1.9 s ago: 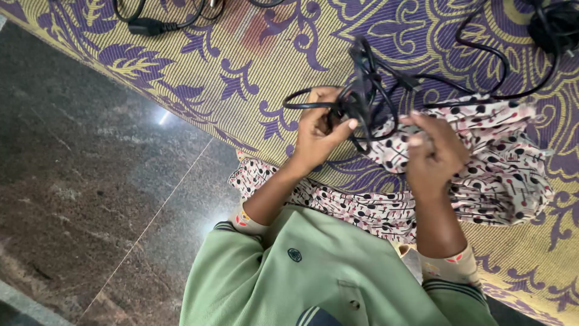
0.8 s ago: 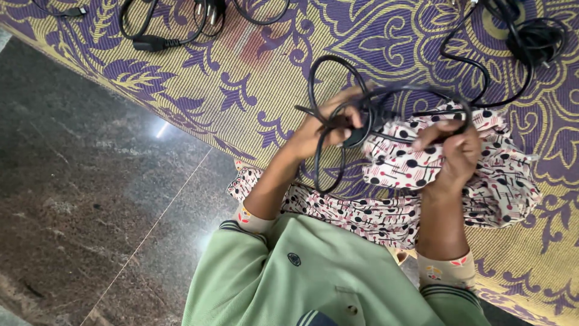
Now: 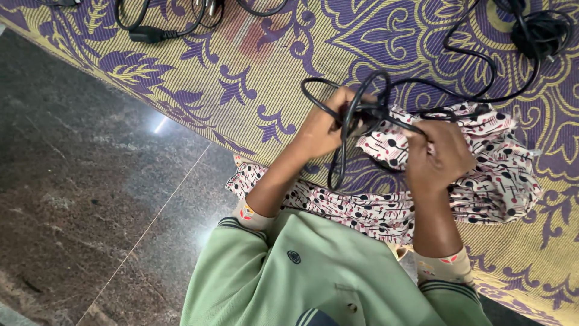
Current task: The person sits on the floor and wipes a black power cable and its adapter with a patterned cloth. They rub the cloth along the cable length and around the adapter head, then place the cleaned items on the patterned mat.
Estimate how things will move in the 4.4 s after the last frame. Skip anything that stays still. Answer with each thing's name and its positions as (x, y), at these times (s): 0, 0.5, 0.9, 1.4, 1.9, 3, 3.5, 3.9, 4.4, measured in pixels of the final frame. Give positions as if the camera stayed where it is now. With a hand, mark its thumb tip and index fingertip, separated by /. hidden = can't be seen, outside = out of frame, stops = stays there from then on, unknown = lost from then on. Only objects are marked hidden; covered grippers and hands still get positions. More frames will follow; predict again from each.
black USB cable: (366, 110) (345, 96) (360, 108) (382, 109) (396, 97) (381, 125) (385, 124) (397, 129) (379, 119)
left hand: (363, 126)/(353, 112) (318, 94)/(346, 77) (340, 121)/(363, 73) (331, 114)/(346, 116) (395, 138)/(403, 108) (378, 146)/(378, 123) (340, 110)/(356, 112) (371, 156)/(373, 141) (348, 112)/(318, 69)
right hand: (414, 123)/(420, 123) (432, 126)/(481, 99) (371, 136)/(379, 113) (399, 124)/(404, 111) (393, 129)/(403, 115) (388, 134)/(398, 135) (399, 128)/(412, 119) (412, 120)/(426, 100) (406, 127)/(408, 100)

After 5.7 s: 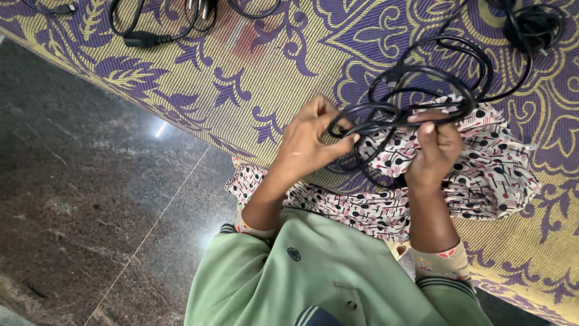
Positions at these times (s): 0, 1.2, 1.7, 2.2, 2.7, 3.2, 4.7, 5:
black USB cable: (398, 110) (358, 86) (371, 90) (388, 100) (388, 97) (397, 106) (397, 105) (396, 94)
left hand: (354, 139)/(346, 121) (348, 141)/(341, 73) (348, 142)/(372, 99) (345, 135)/(369, 103) (360, 147)/(364, 130) (363, 176)/(367, 148) (378, 141)/(393, 94) (359, 125)/(376, 106)
right hand: (427, 122)/(416, 122) (362, 144)/(364, 124) (378, 130)/(383, 127) (379, 143)/(381, 135) (365, 139)/(401, 96) (359, 155)/(387, 126) (371, 176)/(390, 137) (393, 137)/(397, 117)

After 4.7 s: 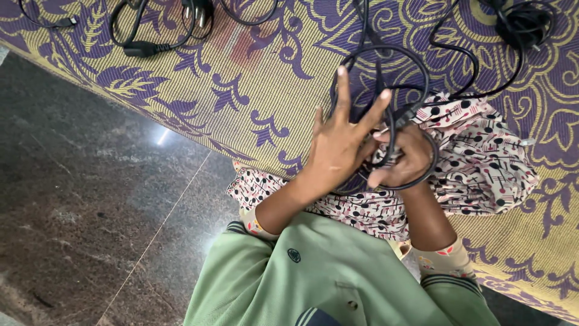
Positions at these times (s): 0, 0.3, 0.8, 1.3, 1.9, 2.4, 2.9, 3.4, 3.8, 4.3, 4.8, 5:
black USB cable: (391, 104) (390, 93) (371, 88) (356, 122) (368, 52) (315, 61) (345, 58) (401, 61) (380, 69) (340, 56) (342, 76) (343, 83)
white cloth with black and pink pattern: (469, 156) (469, 156) (469, 156) (469, 156) (469, 156) (461, 151) (442, 156) (465, 144) (465, 144) (458, 148) (467, 150) (467, 150)
left hand: (374, 140)/(386, 93) (354, 125)/(369, 105) (347, 101)/(360, 77) (241, 87)/(249, 82) (350, 129)/(347, 126) (341, 90)/(341, 74) (352, 92)/(367, 97) (386, 146)/(384, 121) (393, 148)/(375, 128) (380, 140)/(378, 128) (397, 148)/(397, 129) (402, 150)/(401, 122)
right hand: (368, 175)/(385, 135) (389, 135)/(391, 116) (385, 131)/(410, 91) (506, 102)/(471, 74) (372, 160)/(382, 132) (408, 132)/(420, 112) (367, 136)/(379, 104) (417, 115)/(423, 101) (453, 104)/(415, 106) (381, 137)/(382, 113) (440, 118)/(417, 128) (432, 118)/(416, 122)

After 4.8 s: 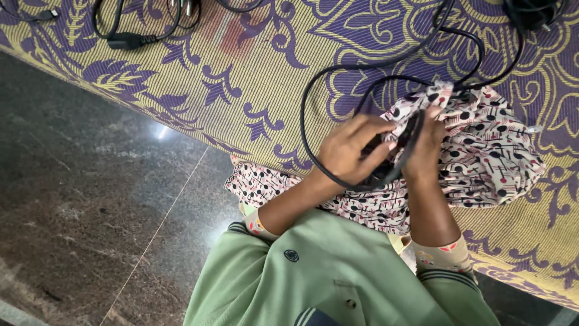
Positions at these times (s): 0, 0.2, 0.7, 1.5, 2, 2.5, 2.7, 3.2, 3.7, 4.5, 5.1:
black USB cable: (335, 68) (336, 76) (333, 65) (356, 72) (353, 70) (397, 54) (395, 55) (397, 60) (343, 147) (344, 155) (342, 117)
white cloth with black and pink pattern: (466, 145) (466, 145) (460, 143) (456, 133) (453, 148) (463, 145) (463, 143) (457, 143) (454, 142) stops
left hand: (391, 145)/(391, 125) (397, 148)/(395, 118) (371, 119)/(375, 101) (354, 116)/(361, 97) (341, 130)/(351, 104) (313, 115)/(319, 102) (309, 112)/(313, 100) (307, 115)/(303, 122) (328, 134)/(316, 137) (325, 139)/(319, 141) (348, 140)/(331, 138)
right hand: (439, 109)/(416, 120) (431, 110)/(415, 113) (444, 109)/(426, 104) (480, 110)/(447, 71) (368, 127)/(359, 118) (394, 125)/(395, 129) (396, 120)/(393, 123) (391, 136)/(390, 138) (389, 136)/(384, 130) (384, 142)/(387, 139) (380, 142)/(378, 139)

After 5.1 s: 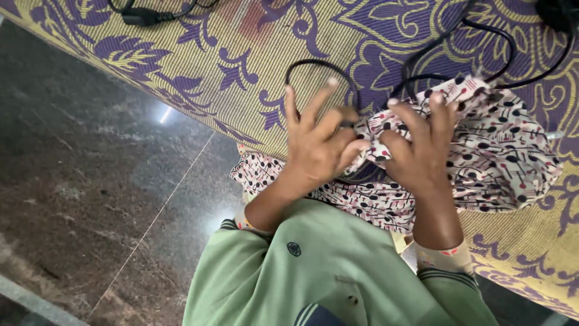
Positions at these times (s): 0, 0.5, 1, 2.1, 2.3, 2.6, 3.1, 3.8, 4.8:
black USB cable: (357, 113) (364, 123) (362, 147) (350, 148) (343, 150) (340, 147) (377, 167) (372, 163) (324, 150)
white cloth with black and pink pattern: (470, 145) (473, 145) (473, 150) (456, 150) (458, 149) (458, 149) (464, 147) (468, 141) (461, 149)
left hand: (365, 137)/(346, 134) (364, 157)/(350, 150) (362, 182)/(350, 179) (381, 170)/(375, 162) (373, 167)/(378, 158) (372, 165)/(375, 159) (385, 178)/(376, 165) (380, 169)/(379, 156) (388, 167)/(378, 157)
right hand: (393, 140)/(391, 138) (391, 141)/(392, 140) (394, 137)/(399, 133) (393, 162)/(404, 139) (406, 152)/(412, 136) (405, 147)/(395, 141) (416, 126)/(410, 123) (446, 134)/(440, 129) (430, 129)/(422, 114)

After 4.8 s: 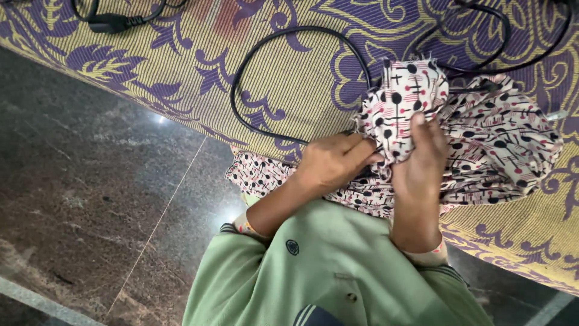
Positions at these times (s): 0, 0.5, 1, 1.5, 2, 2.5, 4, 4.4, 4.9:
black USB cable: (312, 143) (306, 147) (294, 147) (307, 150) (291, 156) (273, 165) (272, 111) (276, 128) (267, 131)
left hand: (378, 158)/(367, 148) (375, 166)/(359, 150) (356, 169)/(363, 153) (366, 164)/(367, 135) (370, 151)/(378, 126) (359, 158)/(365, 132) (335, 154)/(348, 142) (383, 158)/(375, 141) (353, 177)/(349, 160)
right hand: (422, 115)/(414, 98) (407, 118)/(400, 104) (445, 104)/(432, 91) (434, 105)/(434, 94) (413, 115)/(408, 123) (398, 119)/(403, 135) (422, 109)/(413, 103) (404, 116)/(398, 109) (416, 106)/(405, 105)

